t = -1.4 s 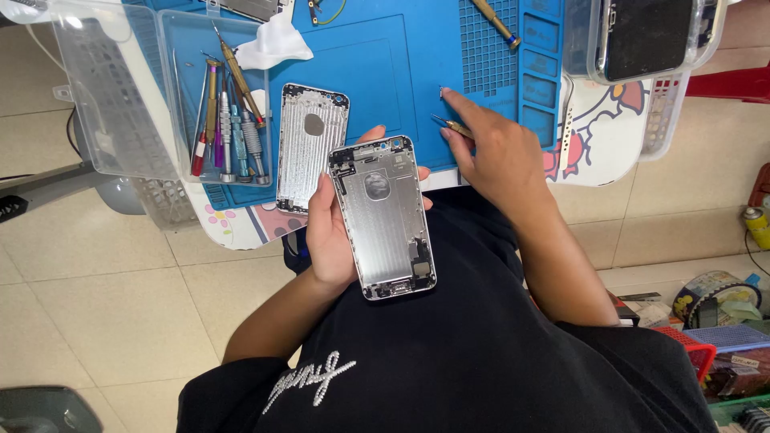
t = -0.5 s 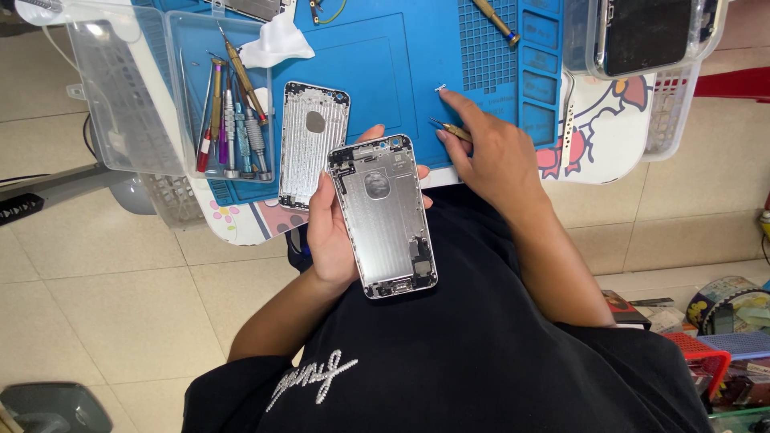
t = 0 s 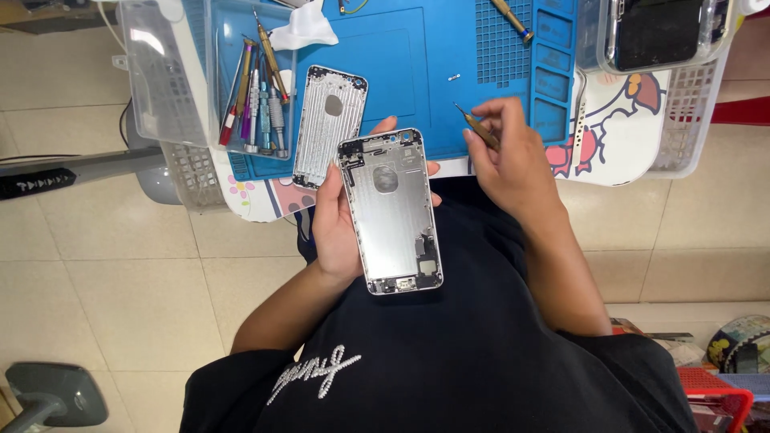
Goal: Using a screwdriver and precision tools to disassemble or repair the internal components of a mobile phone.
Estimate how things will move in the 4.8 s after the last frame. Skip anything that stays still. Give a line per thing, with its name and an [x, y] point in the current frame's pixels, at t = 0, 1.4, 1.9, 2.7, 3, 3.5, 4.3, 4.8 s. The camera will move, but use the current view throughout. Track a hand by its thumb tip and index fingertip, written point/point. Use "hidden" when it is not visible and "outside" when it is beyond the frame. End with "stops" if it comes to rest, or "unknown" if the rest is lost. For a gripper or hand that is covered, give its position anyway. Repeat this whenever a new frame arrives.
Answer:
silver phone housing with black components: [390, 212] [391, 194] [388, 179] [436, 198] [451, 194] [452, 195] [442, 199] [441, 198]
gold precision screwdriver: [482, 131] hidden [453, 367] [451, 225] [459, 222] [458, 220] [431, 214] [429, 218]
left hand: [331, 158]/[393, 123] [343, 131]/[425, 126] [338, 127]/[420, 120] [376, 160]/[469, 159] [395, 157]/[481, 158] [394, 154]/[483, 157] [380, 175]/[425, 170] [378, 173]/[423, 174]
right hand: [468, 133]/[483, 109] outside/[475, 412] [485, 404]/[419, 359] [474, 248]/[449, 218] [474, 241]/[458, 215] [471, 239]/[459, 212] [442, 229]/[431, 207] [442, 233]/[428, 211]

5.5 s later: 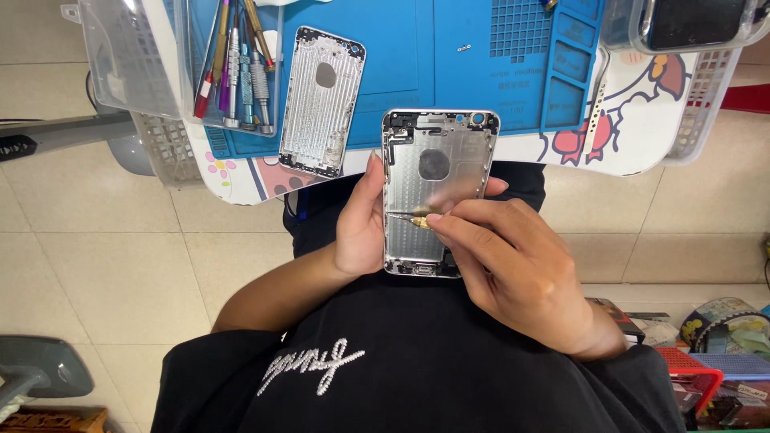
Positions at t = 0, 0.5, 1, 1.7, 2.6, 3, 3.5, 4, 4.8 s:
silver phone housing with black components: [437, 192] [439, 187] [445, 181] [452, 177] [477, 182] [476, 181] [450, 179] [428, 170] [425, 167]
gold precision screwdriver: [433, 223] [432, 216] [436, 205] [450, 203] [481, 211] [481, 214] [452, 211] [424, 206] [423, 204]
left hand: [371, 163]/[422, 158] [372, 144]/[456, 146] [376, 151]/[423, 156] [391, 128]/[484, 129] [419, 133]/[508, 140] [416, 133]/[509, 151] [384, 144]/[450, 153] [354, 134]/[460, 140] [353, 128]/[455, 139]
right hand: [445, 237]/[434, 216] [445, 232]/[434, 208] [448, 218]/[440, 195] [460, 218]/[456, 194] [486, 225]/[488, 202] [485, 226]/[488, 200] [454, 222]/[456, 200] [427, 223]/[423, 187] [439, 207]/[418, 183]

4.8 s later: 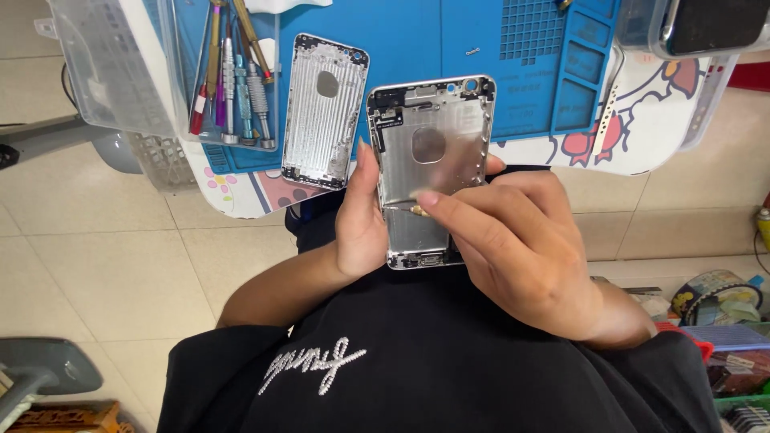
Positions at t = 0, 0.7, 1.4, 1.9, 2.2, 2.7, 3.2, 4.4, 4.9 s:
silver phone housing with black components: [431, 173] [427, 170] [424, 169] [420, 166] [377, 149] [376, 144] [382, 153] [382, 154] [389, 154]
gold precision screwdriver: [431, 213] [425, 209] [421, 210] [454, 208] [551, 122] [514, 98] hidden [502, 101] [510, 98]
left hand: [356, 136]/[460, 142] [351, 134]/[458, 138] [348, 135]/[456, 139] [346, 128]/[454, 128] [306, 118]/[401, 92] [300, 112]/[393, 79] [315, 118]/[405, 95] [313, 119]/[405, 96] [322, 118]/[413, 98]
right hand: [446, 213]/[427, 194] [445, 215]/[422, 197] [453, 216]/[424, 205] [465, 224]/[475, 183] [555, 126]/[580, 87] [516, 104]/[520, 75] [509, 125]/[489, 83] [502, 107]/[503, 64] [486, 109]/[503, 52]

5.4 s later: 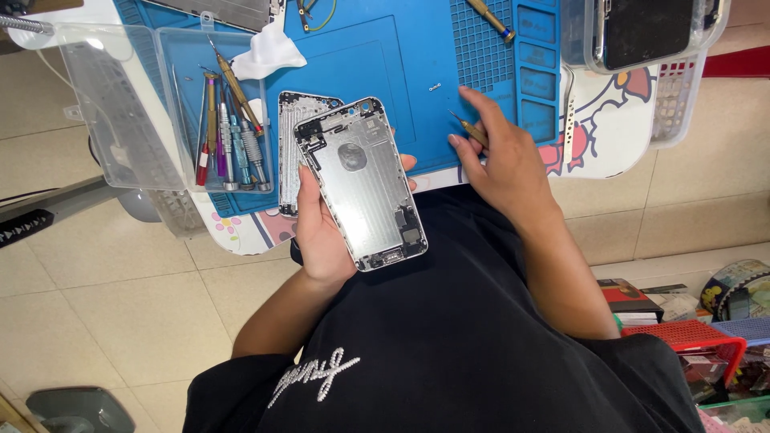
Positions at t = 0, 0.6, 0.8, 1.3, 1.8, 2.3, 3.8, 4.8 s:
silver phone housing with black components: [361, 184] [362, 185] [364, 185] [364, 185] [365, 186] [364, 185] [372, 190] [389, 203]
gold precision screwdriver: [475, 132] [472, 135] [471, 135] [464, 135] [462, 134] [460, 134] [468, 156] [397, 245]
left hand: [297, 162]/[376, 132] [299, 163]/[379, 135] [299, 160]/[383, 135] [300, 162]/[382, 135] [303, 164]/[383, 138] [302, 164]/[382, 138] [308, 165]/[394, 146] [322, 179]/[417, 164]
right hand: [451, 141]/[463, 88] [448, 143]/[458, 91] [448, 143]/[454, 92] [442, 151]/[451, 92] [441, 150]/[449, 92] [440, 154]/[441, 101] [455, 159]/[461, 139] [412, 260]/[393, 238]

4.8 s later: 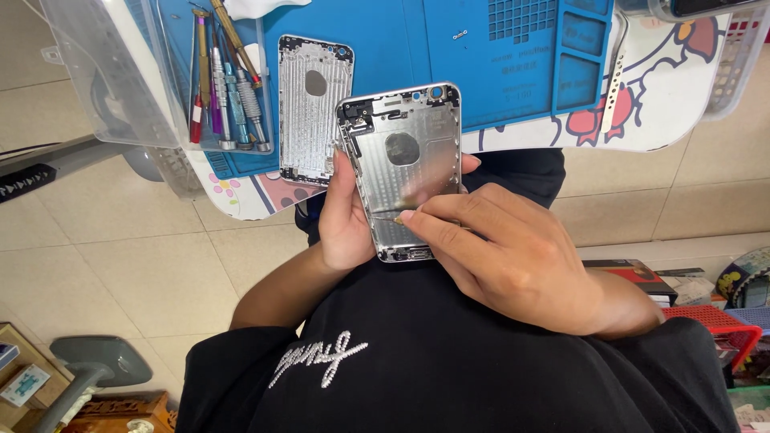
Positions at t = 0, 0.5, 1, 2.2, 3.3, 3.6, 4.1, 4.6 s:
silver phone housing with black components: [404, 173] [403, 172] [404, 172] [389, 169] [381, 164] [386, 165] stops
gold precision screwdriver: [411, 221] [413, 220] [413, 219] [406, 219] [406, 215] [397, 214] hidden hidden
left hand: [330, 144]/[438, 130] [332, 142]/[436, 131] [333, 144]/[438, 132] [310, 145]/[423, 130] [304, 143]/[419, 126] [308, 142]/[419, 126] [307, 144]/[419, 132] [311, 144]/[423, 131]
right hand: [428, 239]/[408, 214] [428, 238]/[409, 215] [430, 240]/[410, 215] [419, 229]/[405, 211] [420, 231]/[386, 211] [411, 229]/[383, 208] [414, 225]/[382, 208] [413, 239]/[382, 215]

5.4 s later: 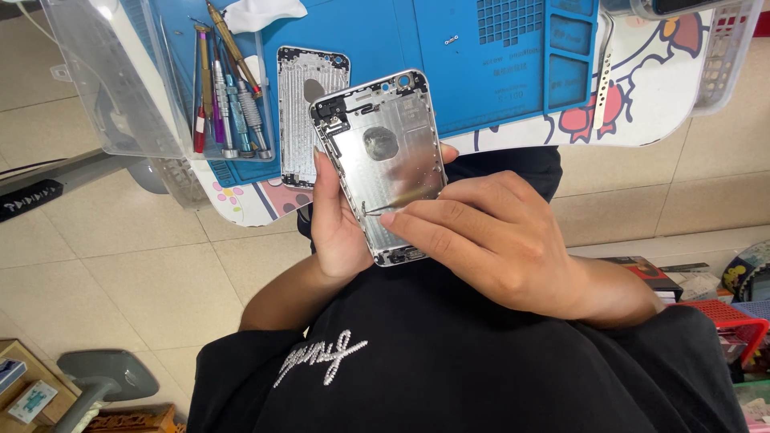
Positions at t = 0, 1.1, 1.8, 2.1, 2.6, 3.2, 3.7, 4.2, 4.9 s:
silver phone housing with black components: [384, 168] [407, 172] [408, 170] [412, 170] [411, 171] [414, 170] [383, 165] stops
gold precision screwdriver: [397, 214] [470, 182] [482, 178] [482, 180] [487, 180] [489, 187] [528, 107] [495, 80] [481, 83]
left hand: [313, 148]/[412, 128] [421, 186]/[450, 152] [425, 192]/[436, 162] [431, 187]/[449, 169] [436, 194]/[450, 156] [434, 185]/[450, 159] [381, 170]/[411, 135] [377, 167]/[407, 137] [383, 174]/[407, 134]
right hand: [424, 241]/[393, 213] [467, 189]/[471, 167] [482, 191]/[483, 153] [481, 193]/[482, 159] [486, 192]/[486, 153] [488, 197]/[492, 164] [527, 106]/[532, 90] [491, 80]/[494, 63] [480, 87]/[470, 62]

